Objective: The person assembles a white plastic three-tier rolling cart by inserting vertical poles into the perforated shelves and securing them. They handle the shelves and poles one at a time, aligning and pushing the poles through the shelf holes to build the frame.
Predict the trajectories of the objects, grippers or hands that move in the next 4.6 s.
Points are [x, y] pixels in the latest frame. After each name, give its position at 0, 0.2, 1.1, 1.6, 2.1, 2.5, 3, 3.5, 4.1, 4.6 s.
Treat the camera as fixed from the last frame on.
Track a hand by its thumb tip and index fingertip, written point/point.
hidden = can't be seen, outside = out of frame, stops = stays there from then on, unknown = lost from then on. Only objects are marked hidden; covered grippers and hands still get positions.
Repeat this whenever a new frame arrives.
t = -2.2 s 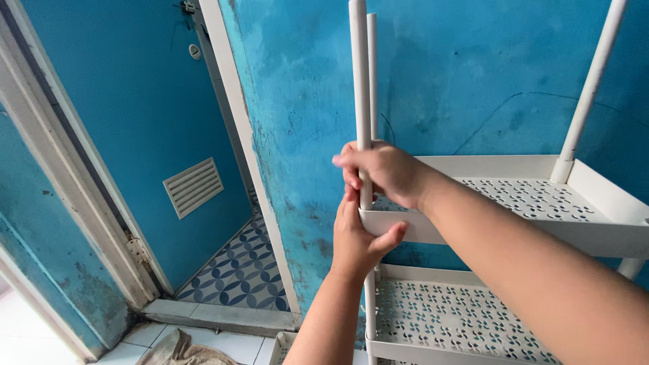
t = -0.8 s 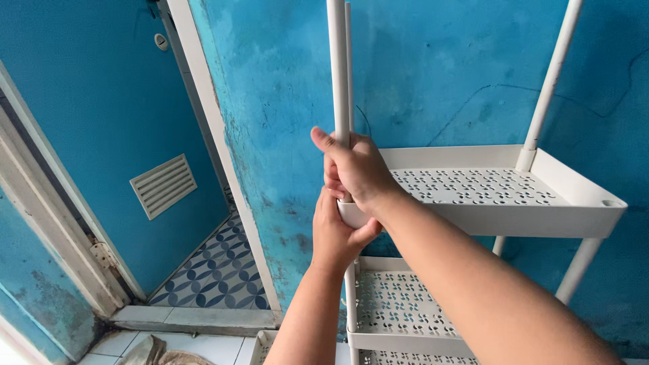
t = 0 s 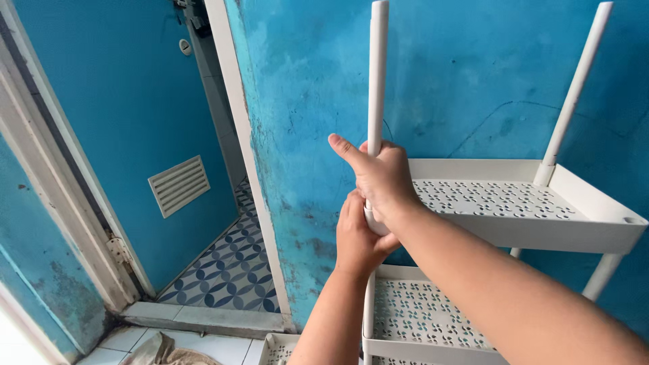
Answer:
white three-tier rolling cart: [469, 292] [465, 292] [454, 295] [450, 290] [455, 293] [456, 294] [455, 294] [458, 293] [460, 293] [455, 288]
right hand: [339, 141]/[362, 159] [344, 134]/[371, 161] [347, 131]/[372, 154] [340, 147]/[351, 154] [344, 134]/[370, 152] [345, 138]/[366, 154] [337, 144]/[353, 144] [361, 137]/[386, 152] [335, 145]/[362, 151] [361, 144]/[381, 154]

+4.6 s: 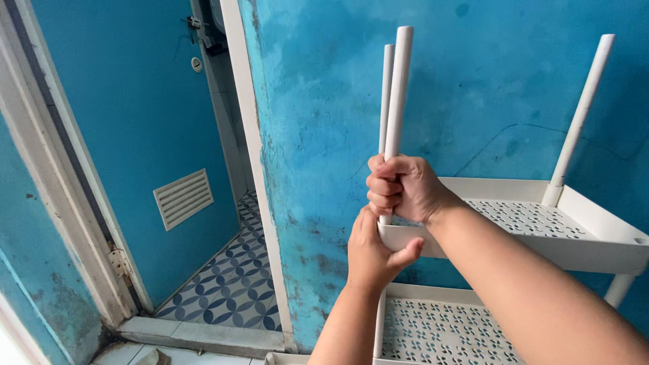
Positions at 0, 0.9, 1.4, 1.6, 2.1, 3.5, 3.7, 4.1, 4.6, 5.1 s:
white three-tier rolling cart: [472, 309] [468, 316] [470, 319] [468, 319] [464, 313] [467, 312] [464, 313] [461, 312] [458, 318] [465, 317]
right hand: [378, 164]/[398, 174] [373, 173]/[396, 178] [368, 173]/[379, 178] [372, 176]/[395, 181] [359, 183]/[376, 172] [362, 156]/[381, 176] [368, 161]/[395, 174] [370, 159]/[380, 176] [366, 158]/[393, 176] [375, 156]/[387, 176]

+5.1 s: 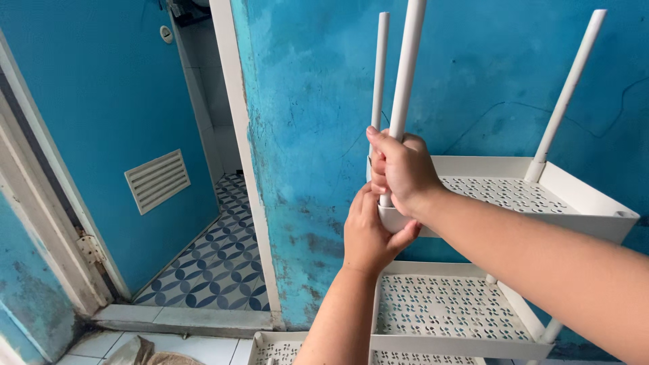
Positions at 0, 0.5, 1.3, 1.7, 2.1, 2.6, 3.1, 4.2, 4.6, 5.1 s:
white plastic pole: [401, 101] [382, 115] [424, 153] [343, 222] [279, 301] outside outside outside hidden hidden
white three-tier rolling cart: [456, 286] [452, 289] [441, 298] [434, 299] stops
left hand: [419, 222]/[383, 188] [415, 225]/[381, 189] [403, 221]/[375, 180] [317, 242]/[335, 240] [264, 324]/[275, 331] outside outside [285, 316]/[280, 311] [342, 209]/[337, 203] [555, 170]/[520, 155]
right hand: [370, 128]/[382, 150] [361, 137]/[379, 157] [404, 145]/[392, 158] [335, 229]/[323, 235] [278, 328]/[274, 324] outside outside [322, 347]/[318, 332] [526, 235]/[533, 222] [569, 192]/[557, 185]

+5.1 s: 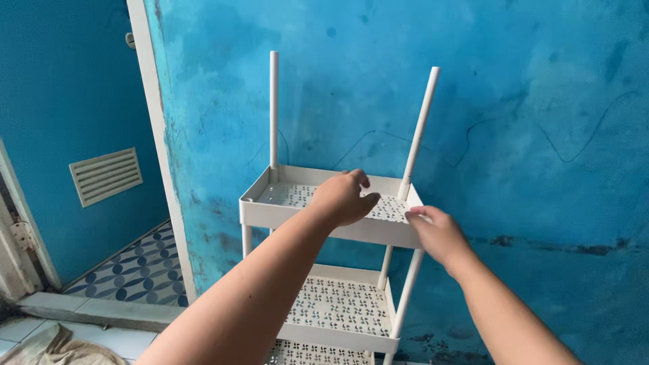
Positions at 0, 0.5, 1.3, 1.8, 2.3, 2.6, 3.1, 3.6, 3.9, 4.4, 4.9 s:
white plastic pole: [420, 128] [420, 128] [420, 131] [424, 129] [425, 130] [423, 130] [421, 129] [424, 129] [425, 128] [425, 132] [406, 123]
left hand: [380, 198]/[365, 184] [365, 236]/[342, 202] [373, 240]/[345, 208] stops
right hand: [409, 217]/[411, 211] [415, 195]/[428, 183] [401, 143]/[406, 154] [399, 155]/[406, 155] [397, 144]/[408, 157] [401, 150]/[414, 163] [400, 148]/[407, 150] [407, 135]/[409, 147] [408, 134]/[409, 149] [398, 150]/[414, 154] [393, 135]/[396, 143]

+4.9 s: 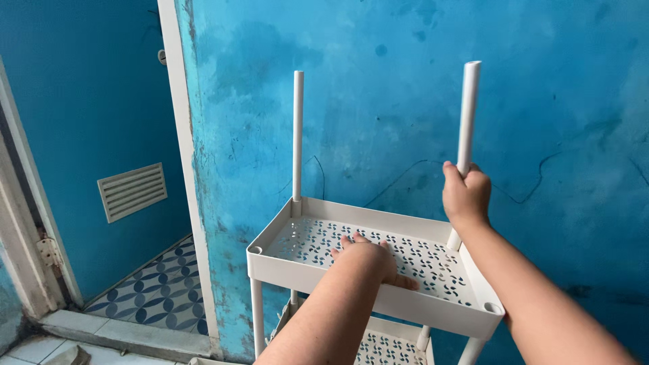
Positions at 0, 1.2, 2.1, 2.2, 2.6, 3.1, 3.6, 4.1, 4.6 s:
white plastic pole: [464, 152] [211, 241] [97, 341] outside outside outside outside outside hidden
white three-tier rolling cart: [360, 345] [373, 349] stops
left hand: [420, 291]/[384, 240] [209, 248]/[218, 243] [141, 355]/[150, 359] outside outside outside outside [160, 353]/[158, 353] [231, 210]/[237, 205]
right hand: [447, 165]/[449, 174] [284, 239]/[287, 216] outside/[142, 357] outside outside outside outside outside [285, 242]/[285, 239]

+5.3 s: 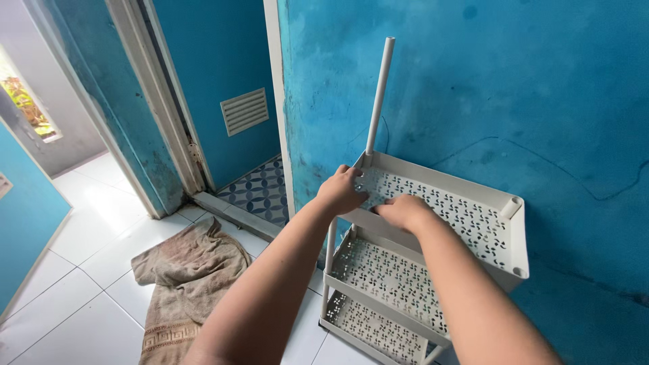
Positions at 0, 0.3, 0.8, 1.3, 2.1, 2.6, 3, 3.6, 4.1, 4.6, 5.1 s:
white plastic pole: [379, 97] [379, 97] [365, 103] [375, 107] [363, 109] [364, 106] [365, 109] [366, 107] [378, 109] stops
white three-tier rolling cart: [401, 282] [396, 284] [392, 295] [403, 303] [398, 297] [394, 300] [398, 301] [396, 305] [408, 310] [415, 322] [416, 321]
left hand: [366, 197]/[359, 172] [377, 150]/[358, 137] [382, 128]/[373, 129] [390, 127]/[372, 141] [383, 102]/[366, 118] [370, 94]/[373, 112] [381, 117]/[366, 129] [371, 110]/[370, 130] [353, 179]/[350, 171] [355, 183]/[363, 175] [356, 186]/[363, 179]
right hand: [374, 209]/[383, 209] [370, 215]/[387, 209] [382, 225]/[387, 218] [354, 198]/[385, 158] [342, 196]/[386, 168] [344, 195]/[390, 167] [342, 195]/[388, 172] [344, 192]/[389, 173] [370, 177]/[393, 156] [348, 114]/[352, 132] [347, 119]/[358, 134]

